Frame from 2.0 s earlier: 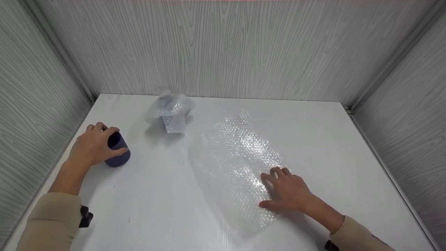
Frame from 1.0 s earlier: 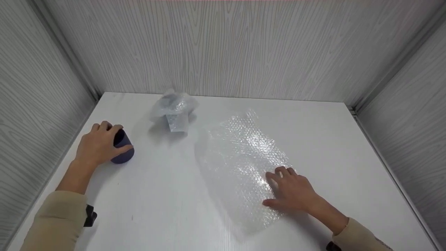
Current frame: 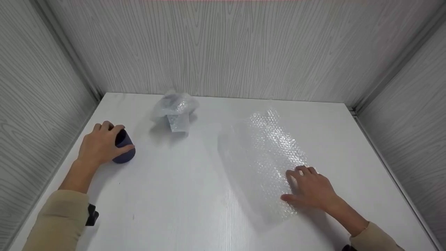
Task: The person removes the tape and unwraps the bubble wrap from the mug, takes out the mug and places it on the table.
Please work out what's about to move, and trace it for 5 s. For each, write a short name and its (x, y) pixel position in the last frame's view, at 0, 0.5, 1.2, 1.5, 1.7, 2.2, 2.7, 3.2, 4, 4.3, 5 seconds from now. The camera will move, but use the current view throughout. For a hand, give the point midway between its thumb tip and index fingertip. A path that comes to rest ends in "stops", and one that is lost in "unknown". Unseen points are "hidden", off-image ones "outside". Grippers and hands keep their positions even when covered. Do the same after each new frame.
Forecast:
clear bubble wrap sheet: (266, 165) (279, 159) (299, 151) (306, 149) (313, 147) (322, 146) (326, 145) stops
left hand: (125, 134) (125, 134) (126, 134) (126, 134) (126, 133) (125, 134) (125, 134) (127, 128) (160, 118) (170, 115) (176, 109)
right hand: (281, 181) (294, 177) (309, 170) (314, 168) (320, 167) (328, 165) (331, 163) (325, 158) (291, 149) (276, 149) (254, 151)

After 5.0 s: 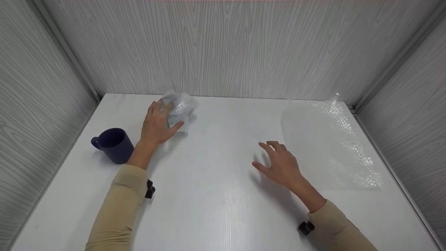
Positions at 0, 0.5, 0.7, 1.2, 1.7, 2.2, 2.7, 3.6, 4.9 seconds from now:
bubble-wrapped mug: (176, 110) (176, 110) (176, 111) (177, 110) (178, 111) (186, 115) (191, 119) (202, 126) (209, 135)
left hand: (175, 109) (175, 109) (174, 108) (173, 111) (174, 113) (180, 116) (185, 120) (196, 128) (204, 136)
right hand: (253, 150) (247, 151) (244, 151) (240, 148) (235, 146) (228, 141) (220, 135) (214, 129) (214, 131)

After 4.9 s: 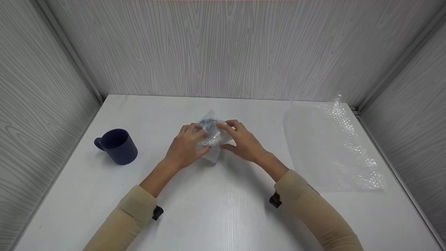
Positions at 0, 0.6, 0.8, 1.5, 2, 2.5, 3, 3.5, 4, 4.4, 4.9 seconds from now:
bubble-wrapped mug: (211, 136) (210, 136) (211, 136) (211, 136) (211, 136) (211, 136) (211, 136) (214, 138) (218, 141) (222, 144) (227, 148)
left hand: (206, 137) (204, 136) (202, 137) (200, 136) (200, 134) (200, 136) (201, 138) (203, 139) (207, 141) (211, 145) (215, 149)
right hand: (216, 133) (217, 134) (217, 134) (217, 135) (218, 136) (219, 135) (218, 134) (221, 136) (225, 140) (229, 143) (235, 147)

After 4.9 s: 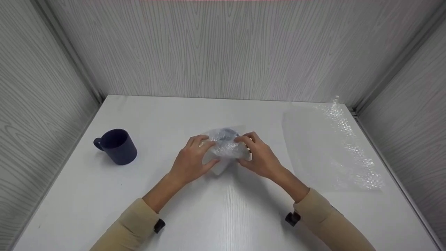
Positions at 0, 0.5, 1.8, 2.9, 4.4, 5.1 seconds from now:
left hand: (214, 149) (218, 155) (223, 154) stops
right hand: (234, 147) (239, 149) (249, 151) (237, 157) (234, 156) (232, 155)

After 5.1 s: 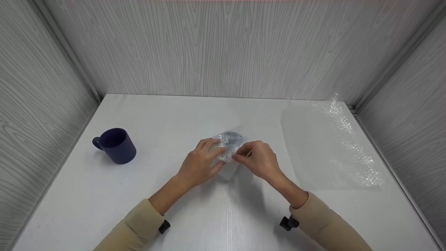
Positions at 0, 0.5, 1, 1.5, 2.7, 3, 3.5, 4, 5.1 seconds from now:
right hand: (231, 154) (231, 155) (231, 155) (231, 155) (230, 156) (231, 155) (229, 155) (230, 153) (244, 148)

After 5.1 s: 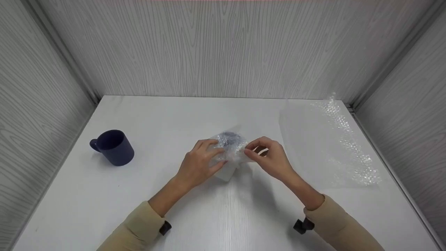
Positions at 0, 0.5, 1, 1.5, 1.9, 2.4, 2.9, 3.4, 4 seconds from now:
left hand: (222, 153) (223, 153) (222, 153) (222, 153) (222, 152) (221, 152) (220, 149) (214, 144) (207, 140)

